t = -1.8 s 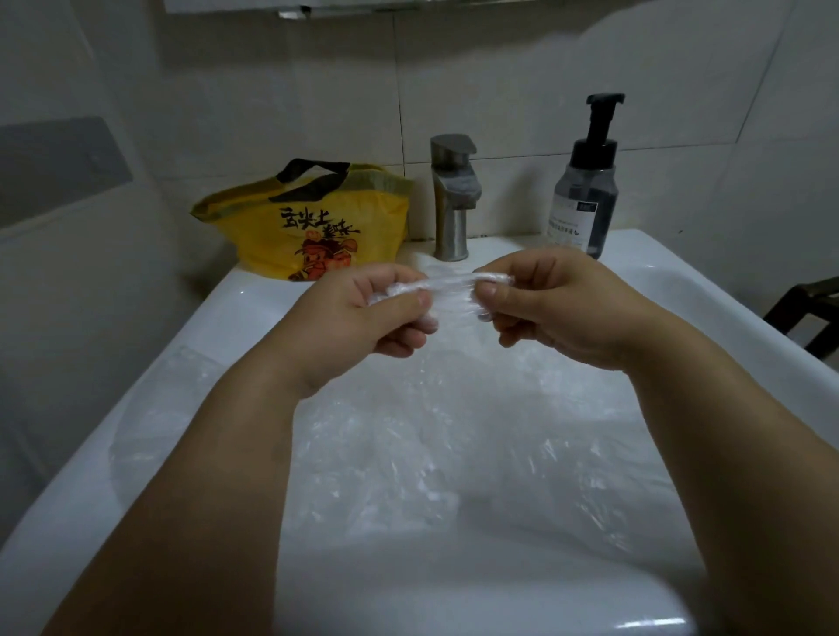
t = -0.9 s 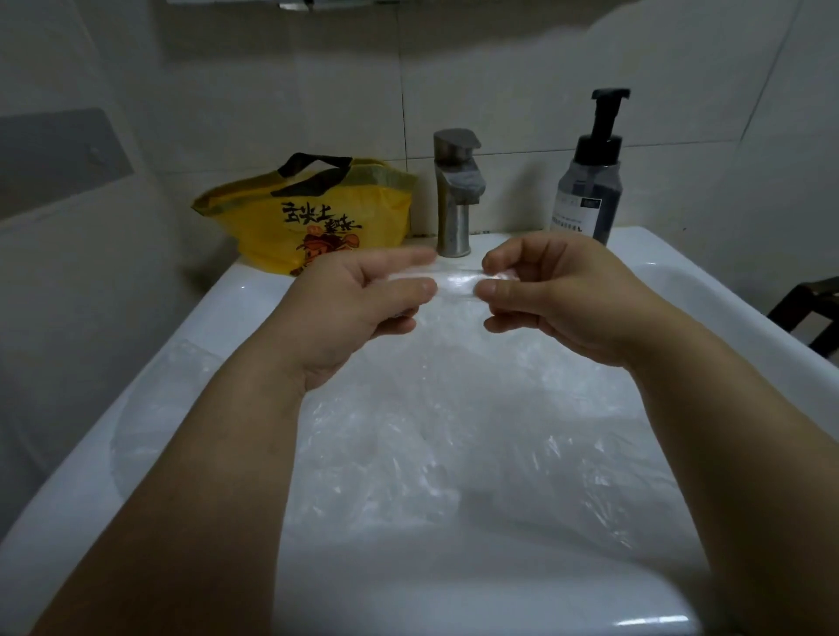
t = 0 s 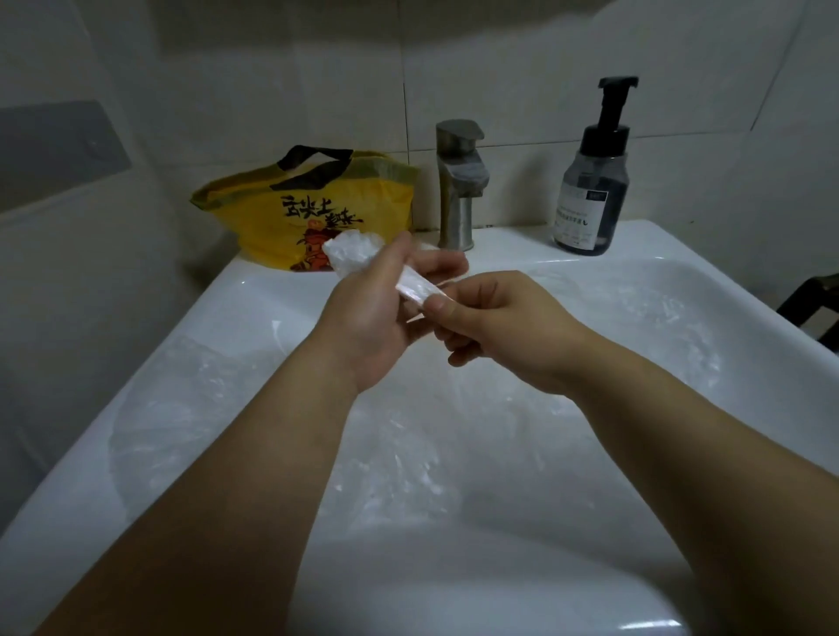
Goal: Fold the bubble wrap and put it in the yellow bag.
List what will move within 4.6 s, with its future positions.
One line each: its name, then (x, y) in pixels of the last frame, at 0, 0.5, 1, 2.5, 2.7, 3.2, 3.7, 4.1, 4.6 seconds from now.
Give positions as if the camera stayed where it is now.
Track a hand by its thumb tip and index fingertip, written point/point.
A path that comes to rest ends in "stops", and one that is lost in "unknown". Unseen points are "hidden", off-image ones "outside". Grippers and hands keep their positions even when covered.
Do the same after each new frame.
clear plastic wrap: hidden hidden hidden (427, 318) (427, 318) (427, 318) (427, 318) (462, 239) (454, 250)
yellow bag with black handles: (315, 210) (315, 210) (315, 210) (306, 195) (306, 197) (292, 200) stops
left hand: (406, 234)/(463, 262) (359, 225)/(386, 261) (337, 212)/(389, 247) (234, 137)/(249, 146) (205, 127)/(237, 148) (220, 132)/(227, 157) (375, 245)/(370, 246) (450, 253)/(449, 246) (423, 258)/(419, 244)
right hand: (420, 297)/(411, 320) (413, 307)/(406, 327) (423, 315)/(417, 333) (341, 179)/(346, 182) (345, 176)/(363, 190) (324, 117)/(347, 150) (463, 303)/(470, 313) (491, 254)/(508, 228) (465, 265)/(461, 245)

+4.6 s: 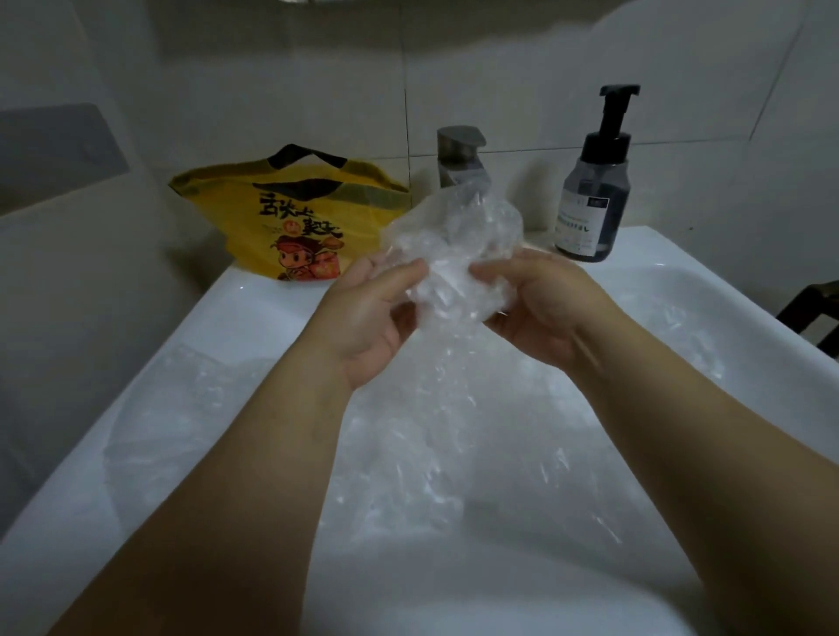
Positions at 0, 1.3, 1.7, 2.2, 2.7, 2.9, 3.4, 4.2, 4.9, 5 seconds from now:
clear plastic wrap: (455, 256) (466, 255) (440, 267) (447, 290) (407, 254) (408, 258) (435, 251) (435, 296) (439, 256) (440, 260)
left hand: (425, 265)/(421, 250) (400, 236)/(435, 255) (380, 217)/(408, 224) (351, 231)/(360, 231) (376, 231)/(386, 231) (373, 226)/(389, 226) (377, 231)/(383, 237) (321, 207)/(364, 210) (348, 228)/(333, 190) (353, 229)/(356, 197)
right hand: (467, 272)/(463, 252) (510, 224)/(500, 200) (499, 255)/(513, 235) (507, 244)/(506, 214) (527, 195)/(509, 254) (446, 246)/(423, 293) (481, 239)/(483, 240) (503, 219)/(505, 245) (526, 232)/(530, 183) (524, 237)/(511, 202)

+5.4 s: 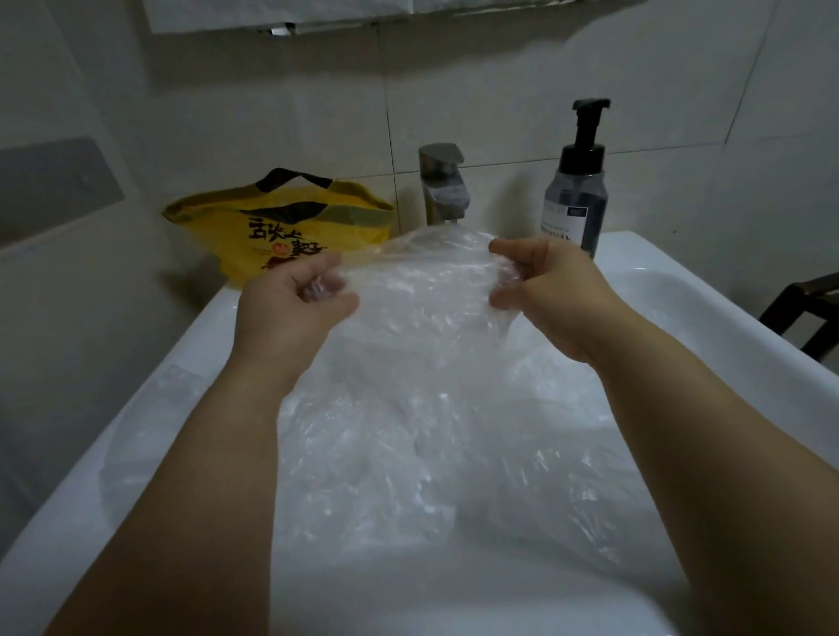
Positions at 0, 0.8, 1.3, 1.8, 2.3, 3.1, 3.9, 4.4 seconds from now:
clear plastic wrap: (422, 295) (450, 269) (452, 276) (431, 230) (485, 276) (395, 316) (382, 314) (417, 284)
left hand: (353, 287)/(337, 242) (371, 261)/(353, 248) (421, 321)/(421, 311) (441, 301)/(447, 301) (468, 356)/(469, 361) (360, 251)/(387, 254) (374, 313)/(391, 314) (408, 314)/(427, 272)
right hand: (486, 295)/(484, 237) (529, 220)/(507, 225) (456, 252)/(472, 257) (482, 214)/(397, 287) (514, 210)/(485, 227) (421, 354)/(419, 369) (392, 360)/(362, 289) (422, 274)/(423, 291)

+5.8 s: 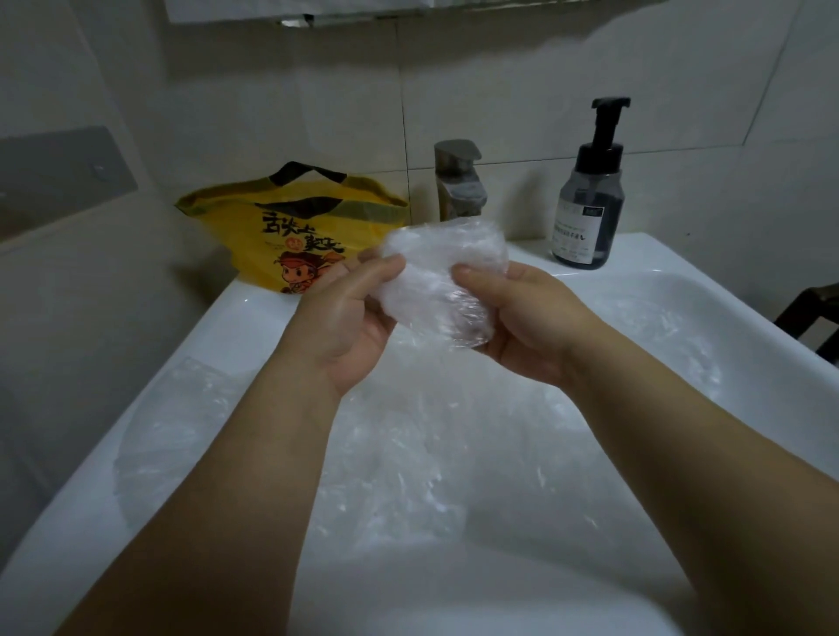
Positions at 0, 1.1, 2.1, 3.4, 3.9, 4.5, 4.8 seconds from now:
clear plastic wrap: (442, 279) (455, 297) (447, 312) (442, 294) (441, 292) (451, 294) (444, 296)
left hand: (406, 258)/(411, 249) (413, 310)/(428, 289) (439, 323)/(425, 314) (425, 286)/(429, 268) (425, 276)/(425, 266) (432, 278)/(445, 274) (435, 303)/(437, 275)
right hand: (449, 272)/(428, 267) (486, 282)/(478, 271) (453, 326)/(443, 288) (463, 274)/(458, 263) (458, 292)/(444, 258) (468, 248)/(444, 274) (457, 310)/(447, 268)

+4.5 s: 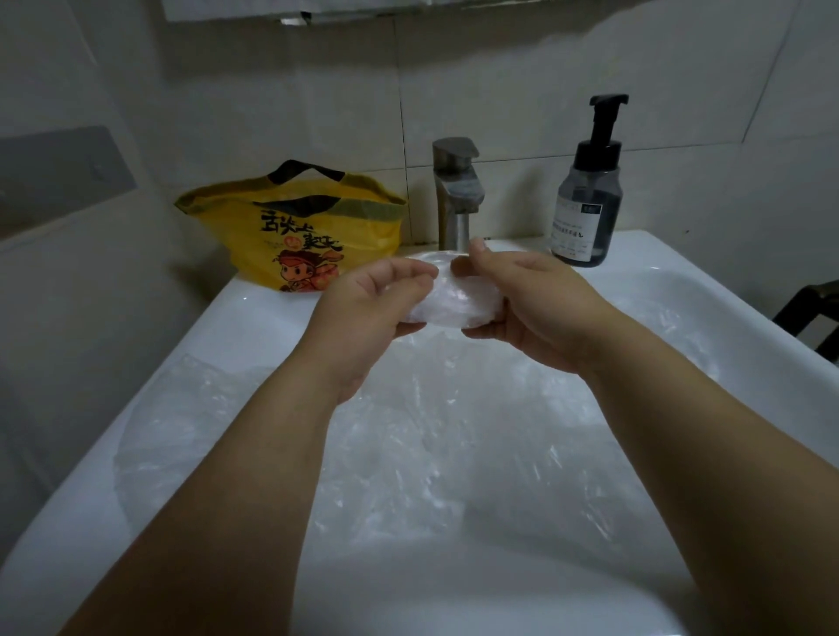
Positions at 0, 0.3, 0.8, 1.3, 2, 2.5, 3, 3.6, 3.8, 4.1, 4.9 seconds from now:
clear plastic wrap: (448, 291) (441, 294) (439, 300) (422, 265) (376, 266) (393, 286) (403, 290) (440, 290) (441, 282) (436, 288) (371, 271)
left hand: (429, 276)/(442, 271) (432, 301)/(434, 272) (428, 295)/(424, 282) (398, 257)/(402, 244) (412, 239)/(478, 269) (335, 224)/(405, 250) (360, 228)/(419, 249) (409, 287)/(420, 274) (399, 284)/(416, 268) (408, 275)/(409, 274) (396, 237)/(458, 257)
right hand: (465, 245)/(441, 271) (454, 307)/(444, 266) (457, 297)/(446, 293) (447, 284)/(442, 302) (418, 300)/(410, 338) (421, 309)/(416, 339) (430, 304)/(419, 304) (476, 287)/(459, 279) (476, 281)/(461, 278) (458, 299)/(451, 291) (416, 295)/(405, 312)

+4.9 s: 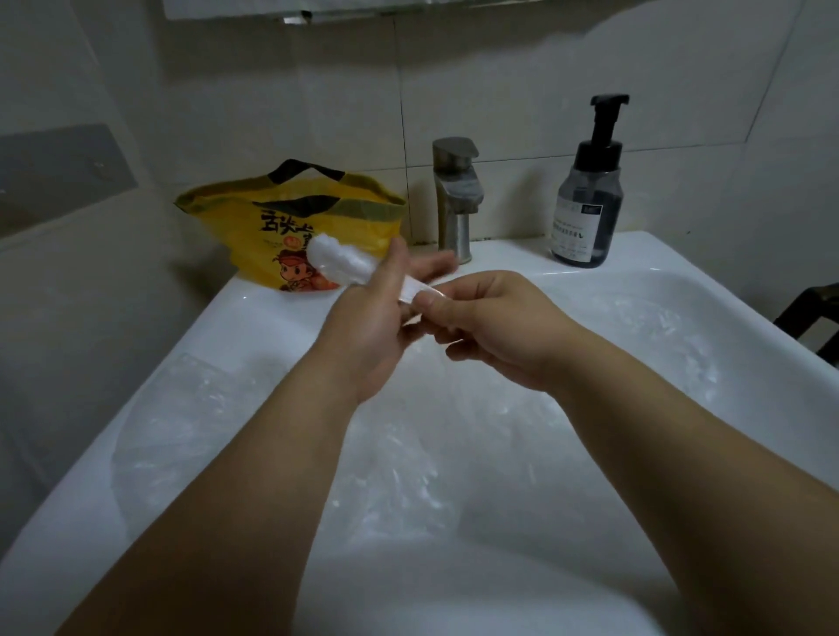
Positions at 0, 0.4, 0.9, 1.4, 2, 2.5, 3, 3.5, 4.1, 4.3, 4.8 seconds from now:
clear plastic wrap: (370, 271) (379, 287) (341, 259) (288, 182) (328, 218) (308, 190) hidden hidden hidden hidden hidden
clear plastic wrap: hidden hidden hidden hidden (427, 365) (427, 365) (427, 365) (427, 365) (427, 365) (427, 365) (455, 285)
left hand: (394, 237)/(456, 258) (365, 238)/(426, 261) (322, 188)/(339, 227) (217, 112)/(258, 174) (283, 212)/(303, 206) (285, 200)/(307, 169) (279, 175)/(284, 160) (296, 189)/(298, 159) (328, 222)/(342, 175) (414, 267)/(422, 245) (447, 279)/(434, 276)
right hand: (414, 295)/(403, 312) (415, 283)/(404, 297) (376, 272)/(371, 292) (318, 177)/(320, 196) (362, 204)/(359, 210) (309, 143)/(327, 185) (294, 204)/(320, 172) (338, 207)/(333, 164) (382, 218)/(383, 225) (429, 362)/(448, 313) (472, 242)/(451, 244)

